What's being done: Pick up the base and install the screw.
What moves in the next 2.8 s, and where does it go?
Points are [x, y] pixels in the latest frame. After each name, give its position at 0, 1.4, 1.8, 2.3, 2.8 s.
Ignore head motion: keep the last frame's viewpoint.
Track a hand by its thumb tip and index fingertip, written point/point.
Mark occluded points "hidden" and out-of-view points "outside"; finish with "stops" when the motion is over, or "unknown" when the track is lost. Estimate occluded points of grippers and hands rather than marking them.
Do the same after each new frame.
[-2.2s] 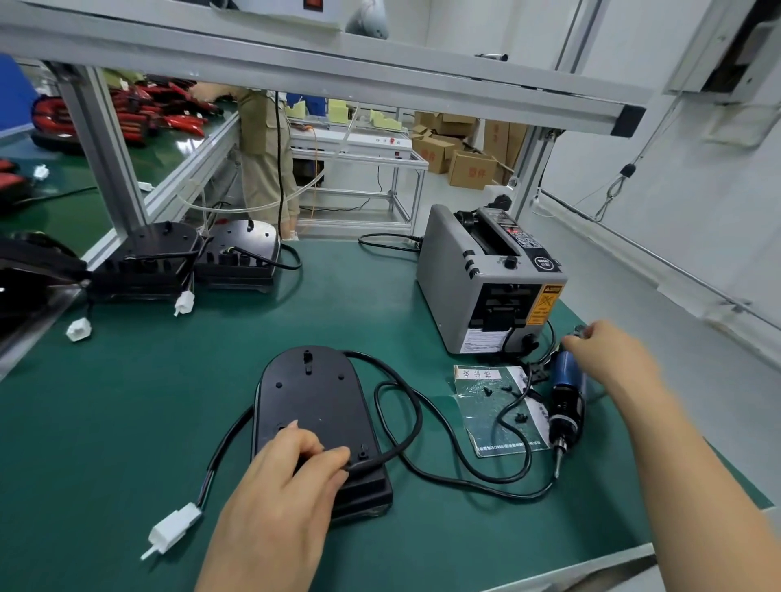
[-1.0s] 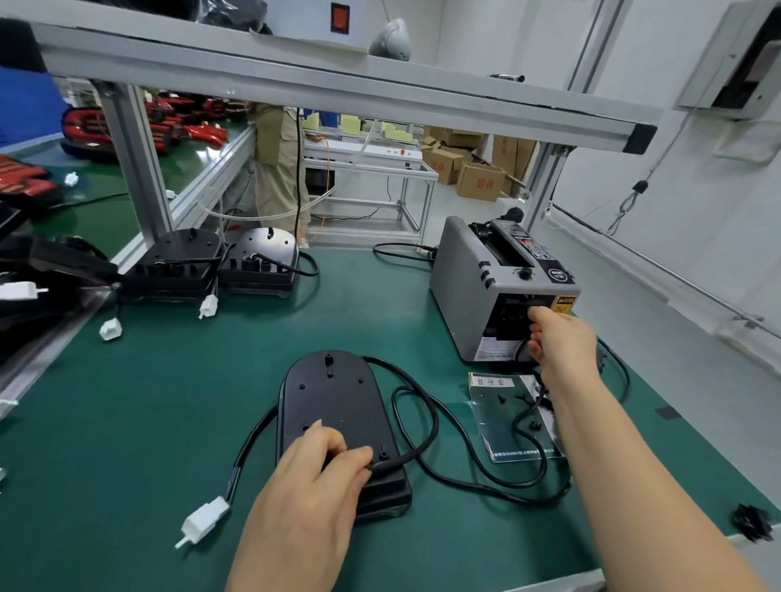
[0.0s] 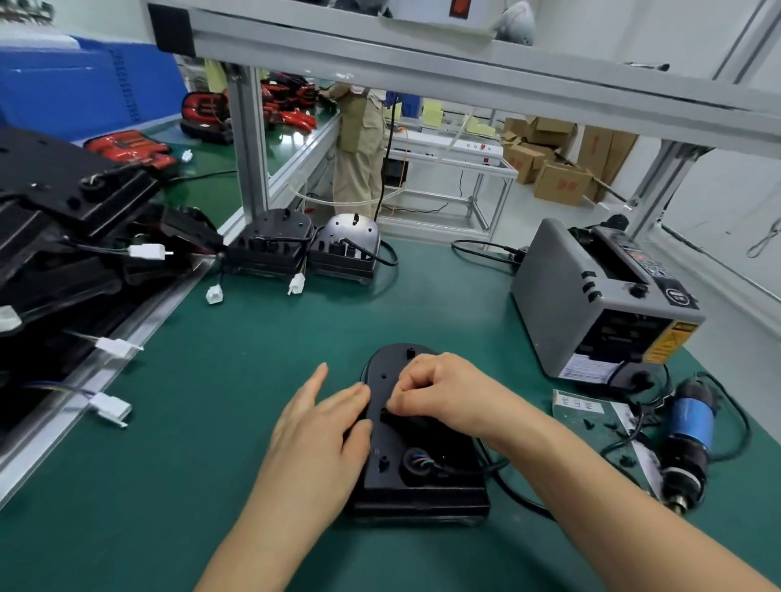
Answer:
left hand: [367, 406]/[375, 368] [362, 432]/[381, 402] [357, 445]/[374, 431] [336, 449]/[383, 412] [338, 402]/[364, 360]
right hand: [381, 405]/[391, 410] [379, 406]/[395, 417] [380, 405]/[396, 409] [454, 398]/[422, 396] [484, 406]/[479, 385]

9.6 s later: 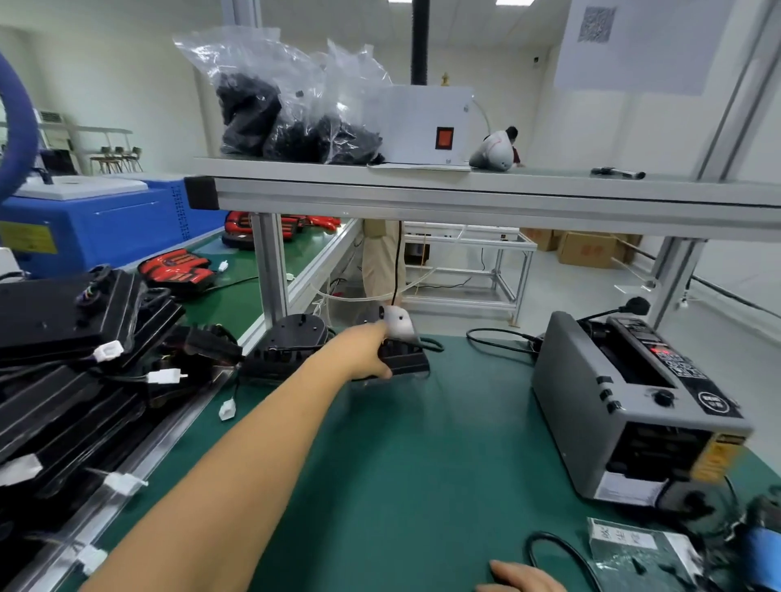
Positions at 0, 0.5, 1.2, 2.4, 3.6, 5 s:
black plastic base with cable: [370, 389] [391, 476] outside stops

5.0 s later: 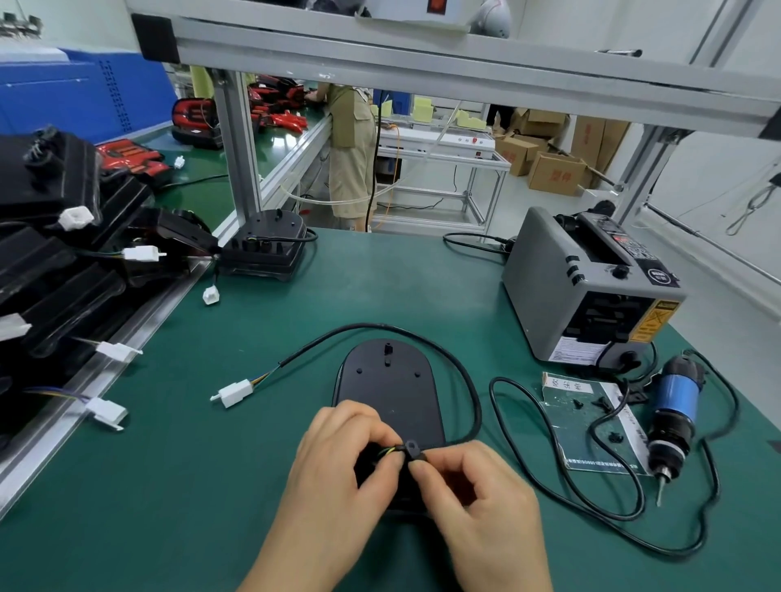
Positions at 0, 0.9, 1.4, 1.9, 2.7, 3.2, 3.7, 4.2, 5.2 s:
left hand: [403, 455]/[404, 458] [410, 454]/[411, 440] [411, 447]/[423, 443] [414, 447]/[427, 434] [414, 447]/[417, 454] [413, 448]/[417, 452] [410, 456]/[407, 459] [410, 468]/[404, 460] [402, 465]/[396, 452]
right hand: [407, 469]/[416, 463] [420, 449]/[423, 450] [415, 445]/[417, 448] [593, 389]/[587, 385] [484, 425]/[495, 431] [416, 446]/[428, 460] [411, 437]/[421, 441] [417, 453]/[423, 459] [405, 448]/[411, 449]

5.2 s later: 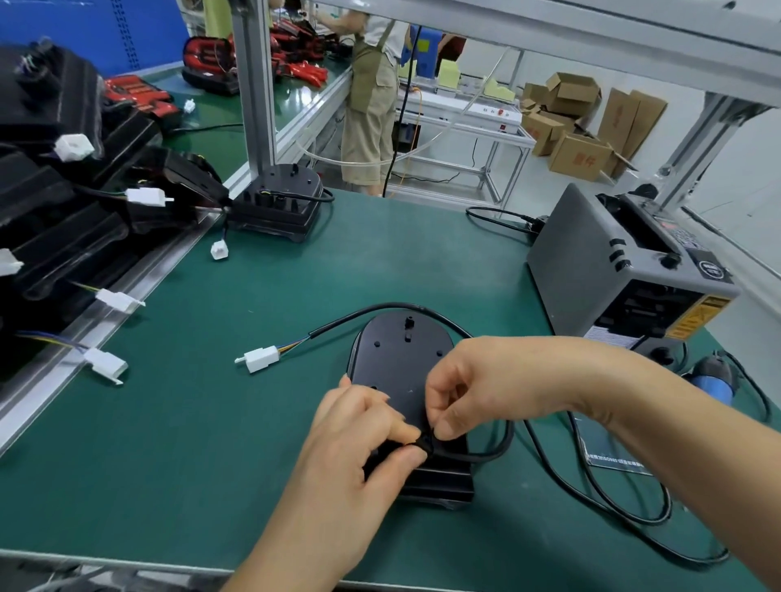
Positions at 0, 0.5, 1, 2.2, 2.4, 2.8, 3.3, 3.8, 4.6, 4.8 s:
blue and black electric screwdriver: [710, 391] [710, 391] [710, 391] [710, 391] [710, 391] [710, 391] [715, 417] outside [597, 233] [570, 237]
left hand: [424, 450]/[417, 435] [419, 450]/[418, 448] [455, 473]/[416, 445] [401, 452]/[416, 441] [409, 450]/[418, 445] [420, 457]/[425, 448] [421, 455]/[425, 447] [421, 450]/[425, 446] [416, 445]/[414, 445] [412, 446]/[416, 445]
right hand: [425, 431]/[433, 433] [423, 434]/[434, 435] [415, 434]/[426, 424] [414, 427]/[428, 422] [412, 423]/[427, 423] [614, 363]/[631, 385] [670, 398]/[693, 412] outside [559, 197]/[557, 185] [520, 206]/[530, 193]

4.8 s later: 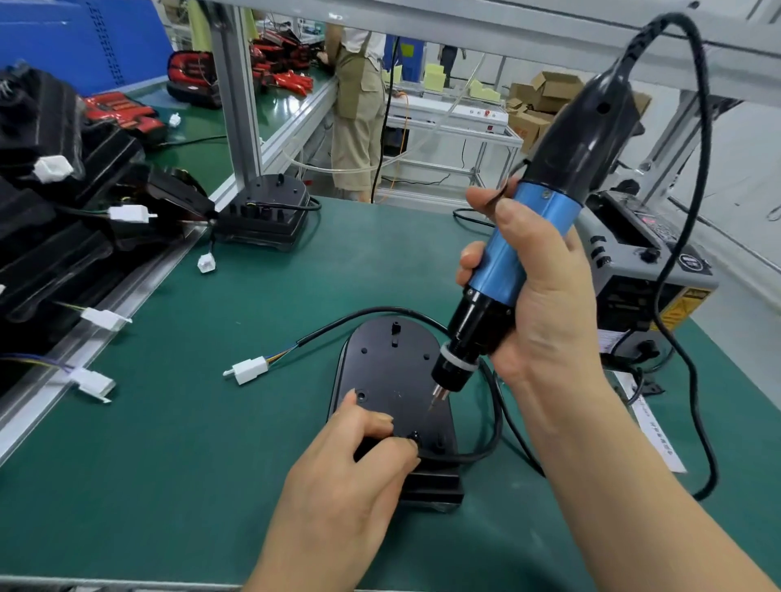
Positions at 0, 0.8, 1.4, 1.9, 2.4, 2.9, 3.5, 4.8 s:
blue and black electric screwdriver: [527, 242] [491, 257] [477, 258] [467, 258] [521, 251] [757, 366] [709, 409] [686, 435]
left hand: [399, 451]/[403, 450] [397, 447]/[403, 448] [396, 448]/[399, 449] [400, 448]/[399, 451] [402, 451]/[402, 451] [417, 464]/[414, 459] stops
right hand: [490, 210]/[499, 198] [458, 221]/[467, 207] [436, 229]/[447, 213] [424, 232]/[425, 203] [477, 220]/[477, 206] [742, 317]/[716, 337] [680, 365]/[697, 401] [643, 300]/[632, 310]

